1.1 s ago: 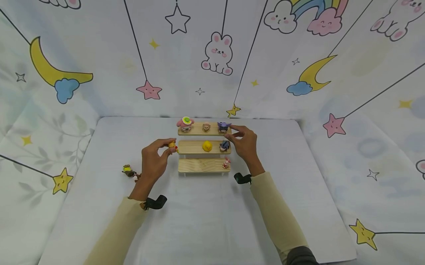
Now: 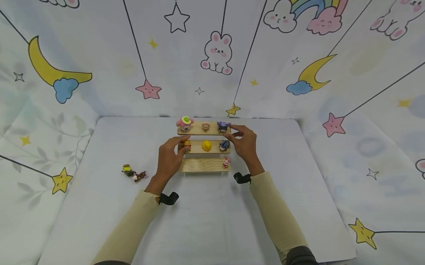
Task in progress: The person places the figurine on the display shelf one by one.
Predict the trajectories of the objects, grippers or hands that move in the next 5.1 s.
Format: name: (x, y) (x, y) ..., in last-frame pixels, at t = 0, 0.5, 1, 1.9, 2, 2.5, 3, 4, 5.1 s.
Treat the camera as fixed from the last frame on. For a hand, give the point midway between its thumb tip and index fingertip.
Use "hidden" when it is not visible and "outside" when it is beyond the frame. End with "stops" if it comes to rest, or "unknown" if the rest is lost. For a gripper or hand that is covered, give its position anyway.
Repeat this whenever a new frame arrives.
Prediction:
green-headed ogre figurine: (127, 171) (127, 171) (127, 170) (127, 170) (127, 170) (129, 170) (131, 165) (173, 157) (206, 160)
left hand: (190, 142) (170, 146) (142, 154) (129, 167) (128, 167) (130, 168) (132, 161) (177, 155) (211, 159)

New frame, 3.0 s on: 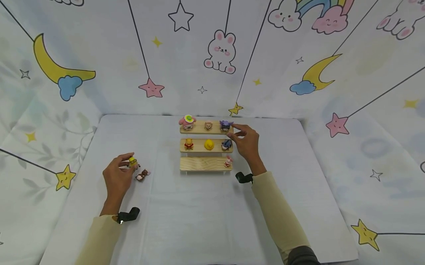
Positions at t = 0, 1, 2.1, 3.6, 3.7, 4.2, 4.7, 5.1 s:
green-headed ogre figurine: (133, 163) (176, 156) (209, 159) stops
left hand: (135, 160) (180, 154) (214, 159) (176, 166) (168, 167) (146, 169) (146, 175) (146, 174)

